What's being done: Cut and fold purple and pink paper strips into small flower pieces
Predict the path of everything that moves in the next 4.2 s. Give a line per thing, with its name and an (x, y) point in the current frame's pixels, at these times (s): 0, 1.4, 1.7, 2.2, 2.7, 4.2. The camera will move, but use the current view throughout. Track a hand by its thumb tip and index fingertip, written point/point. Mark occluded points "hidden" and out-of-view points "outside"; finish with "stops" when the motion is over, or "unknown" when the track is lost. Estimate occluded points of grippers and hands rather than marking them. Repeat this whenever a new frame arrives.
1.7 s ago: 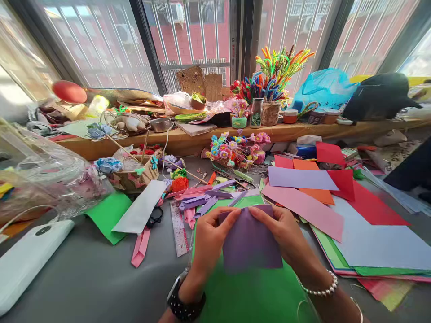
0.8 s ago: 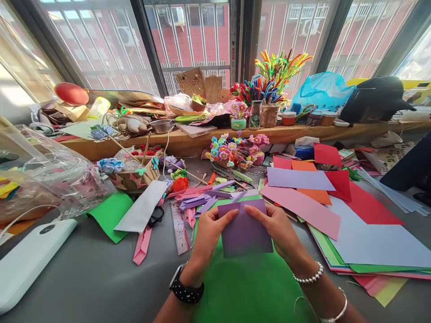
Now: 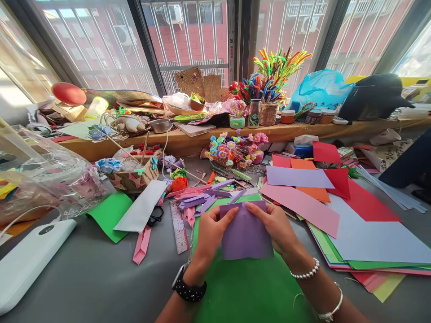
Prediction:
purple paper piece: (234, 233) (233, 232) (231, 231) (231, 228) (227, 221) (227, 213)
purple paper piece: (259, 231) (257, 230) (255, 227) (256, 224) (252, 217) (251, 209)

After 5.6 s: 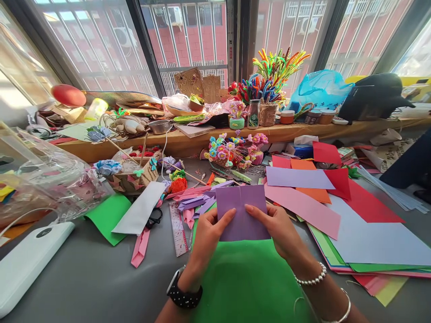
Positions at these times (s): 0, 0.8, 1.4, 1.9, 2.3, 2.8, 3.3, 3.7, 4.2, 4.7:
purple paper piece: (229, 212) (226, 210) (223, 207) (225, 205) (222, 204) (223, 198) stops
purple paper piece: (255, 212) (250, 211) (247, 205) (249, 203) (246, 201) (246, 195) stops

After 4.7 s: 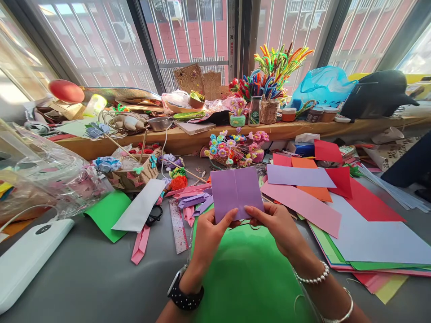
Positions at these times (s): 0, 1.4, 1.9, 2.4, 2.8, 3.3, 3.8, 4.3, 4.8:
purple paper piece: (225, 196) (218, 194) (218, 205) (235, 213) (237, 212) (234, 212) (237, 216) stops
purple paper piece: (249, 192) (255, 177) (252, 197) stops
left hand: (237, 211)/(236, 213) (228, 206)/(230, 214) (223, 210)/(219, 221) (231, 218)/(225, 226) (228, 207)/(227, 216) (224, 203)/(226, 206) (235, 215)/(231, 209) (234, 213)/(228, 209) (232, 210)/(228, 210)
right hand: (246, 208)/(247, 217) (255, 197)/(251, 205) (275, 204)/(259, 194) (251, 203)/(253, 206) (247, 209)/(241, 202) (254, 213)/(238, 209) (240, 217)/(236, 216) (242, 214)/(242, 216) (241, 215)/(241, 218)

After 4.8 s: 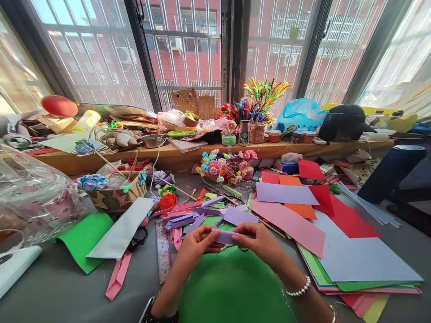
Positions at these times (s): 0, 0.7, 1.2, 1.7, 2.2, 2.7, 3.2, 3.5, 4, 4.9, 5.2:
purple paper piece: (226, 237) (226, 239) (227, 241) (230, 245) (232, 248) (230, 248) (230, 247) (230, 242) (229, 237) stops
left hand: (222, 231)/(218, 231) (222, 232)/(220, 233) (227, 237)/(224, 238) (230, 239)/(228, 243) (230, 240)/(229, 246) (228, 241)/(228, 247) (227, 242)/(229, 248) (224, 237)/(226, 242) (220, 235)/(222, 237) (216, 236)/(218, 239) (215, 235)/(216, 238)
right hand: (231, 236)/(231, 239) (231, 238)/(231, 241) (230, 238)/(230, 244) (230, 241)/(231, 246) (231, 241)/(233, 248) (230, 239)/(231, 248) (231, 241)/(230, 248) (234, 237)/(233, 241) (242, 232)/(241, 236) stops

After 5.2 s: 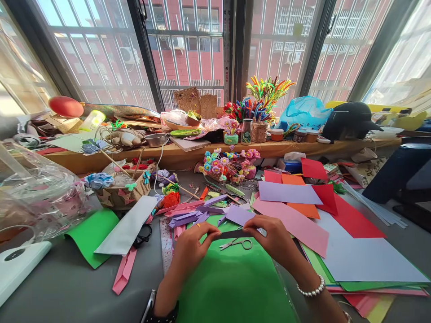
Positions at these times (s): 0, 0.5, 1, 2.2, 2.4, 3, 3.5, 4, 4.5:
purple paper piece: (232, 234) (230, 242) (229, 234) (230, 236) (224, 229) (226, 229) (223, 226) (220, 222) (220, 222)
left hand: (217, 233)/(219, 236) (222, 239)/(225, 243) (215, 234)/(218, 237) (223, 231)/(222, 234) (212, 226)/(212, 227) (223, 228)/(223, 231) (227, 232)/(227, 236) (231, 238)/(227, 242) (231, 239)/(229, 243)
right hand: (245, 228)/(243, 233) (234, 239)/(230, 242) (252, 219)/(249, 221) (240, 233)/(239, 239) (251, 223)/(252, 229) (233, 229)/(238, 240) (231, 233)/(233, 242) stops

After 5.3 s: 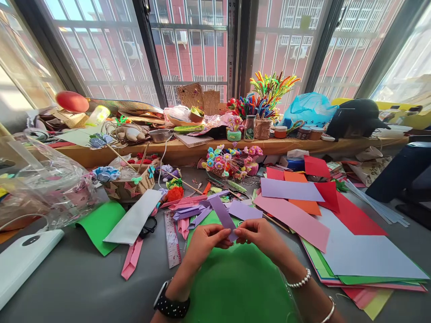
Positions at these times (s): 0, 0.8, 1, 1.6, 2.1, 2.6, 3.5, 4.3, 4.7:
purple paper piece: (222, 215) (222, 217) (226, 220) (227, 222) (230, 230) (237, 244) (235, 230) (234, 225) (231, 228)
left hand: (233, 230)/(232, 238) (229, 227)/(226, 229) (232, 229)/(228, 232) (230, 227)/(227, 227) (231, 227)/(229, 229) (237, 236)/(236, 241) (229, 224)/(229, 228) (221, 224)/(222, 225) (225, 225)/(226, 226)
right hand: (233, 230)/(236, 239) (233, 230)/(235, 239) (233, 231)/(233, 237) (234, 231)/(235, 238) (232, 233)/(235, 240) (234, 228)/(233, 232) (235, 224)/(233, 228) (250, 220)/(247, 224) (238, 225)/(236, 228)

